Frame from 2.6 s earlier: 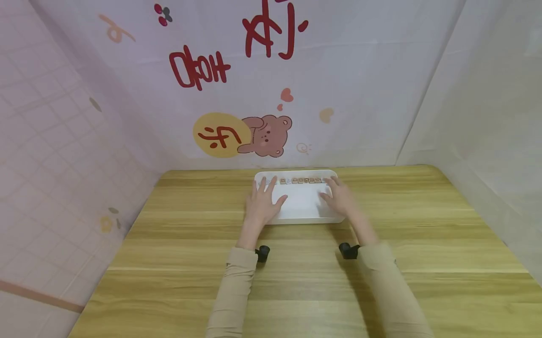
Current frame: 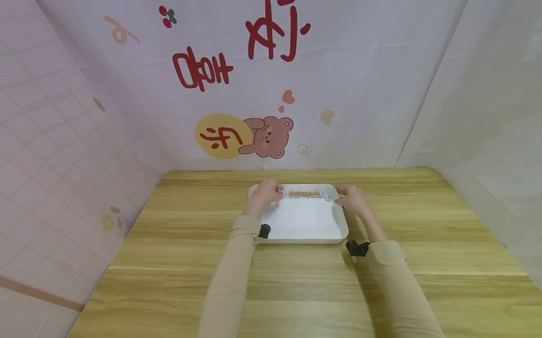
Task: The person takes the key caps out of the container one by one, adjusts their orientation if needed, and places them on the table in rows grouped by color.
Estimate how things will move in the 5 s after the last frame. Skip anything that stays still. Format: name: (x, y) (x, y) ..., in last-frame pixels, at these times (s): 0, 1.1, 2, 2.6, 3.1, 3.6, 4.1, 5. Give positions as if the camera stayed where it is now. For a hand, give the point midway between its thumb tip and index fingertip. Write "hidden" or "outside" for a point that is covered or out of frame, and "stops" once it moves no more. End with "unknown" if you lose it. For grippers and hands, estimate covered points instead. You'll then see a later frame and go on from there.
orange key cap: (280, 193) (230, 199) (226, 203) stops
orange key cap: (292, 194) (292, 194) (292, 194) (292, 194) (292, 195) (292, 195) (292, 195) (246, 182)
left hand: (283, 193) (230, 199) (229, 196) (292, 190) (296, 196) (295, 201) (297, 201) (247, 183)

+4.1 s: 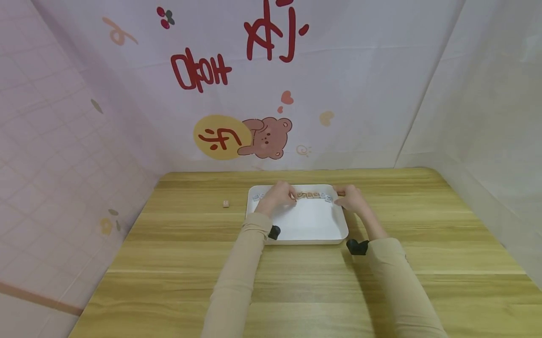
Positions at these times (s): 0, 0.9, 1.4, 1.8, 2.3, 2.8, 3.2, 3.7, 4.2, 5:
orange key cap: (292, 196) (245, 184) (216, 200) stops
left hand: (297, 202) (247, 184) (215, 201) (215, 205) (215, 205) (230, 186) (291, 183) (302, 195) (304, 201) (298, 191)

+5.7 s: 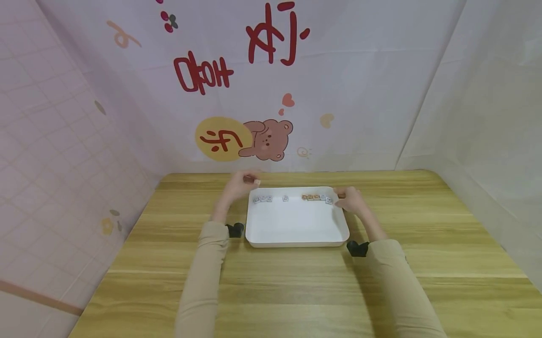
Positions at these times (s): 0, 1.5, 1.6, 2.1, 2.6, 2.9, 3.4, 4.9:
orange key cap: (257, 182) (207, 203) stops
left hand: (259, 182) (207, 204) (206, 204) (211, 193) (264, 181) (290, 183) (307, 196) (305, 202)

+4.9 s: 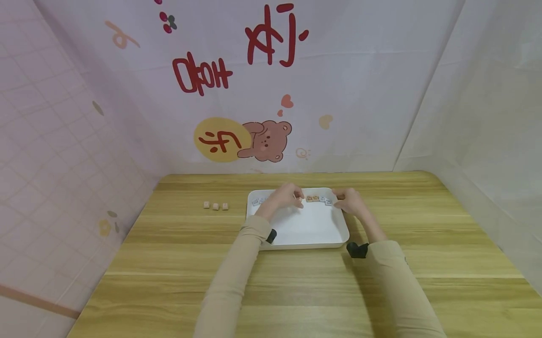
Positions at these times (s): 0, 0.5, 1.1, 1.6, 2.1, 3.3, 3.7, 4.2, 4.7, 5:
orange key cap: (302, 201) (286, 194) (244, 185) (205, 192) (197, 204) stops
left hand: (304, 203) (289, 196) (246, 186) (207, 192) (198, 203) (251, 178) (301, 186) (312, 196) (313, 205) (311, 208)

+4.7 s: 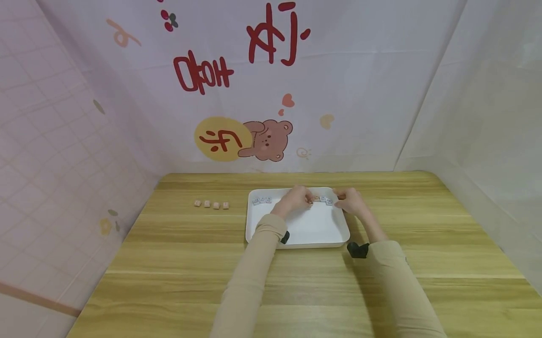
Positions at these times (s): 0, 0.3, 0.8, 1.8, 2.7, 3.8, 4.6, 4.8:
orange key cap: (310, 200) (309, 203) (309, 199) (244, 178) (190, 201) hidden (187, 203) (187, 203)
left hand: (314, 204) (312, 207) (309, 201) (247, 179) (188, 200) (214, 181) (306, 185) (315, 188)

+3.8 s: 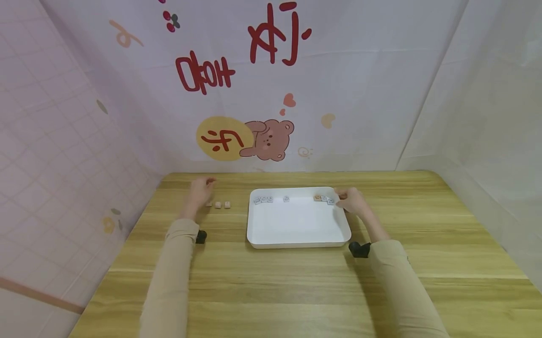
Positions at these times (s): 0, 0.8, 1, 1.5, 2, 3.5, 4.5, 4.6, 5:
orange key cap: (318, 198) (318, 198) (318, 198) (316, 198) (312, 202) (275, 178) (181, 189) (180, 194) (180, 201)
left hand: (215, 181) (307, 184) (316, 188) (321, 200) (315, 206) (279, 179) (181, 189) (178, 193) (176, 201)

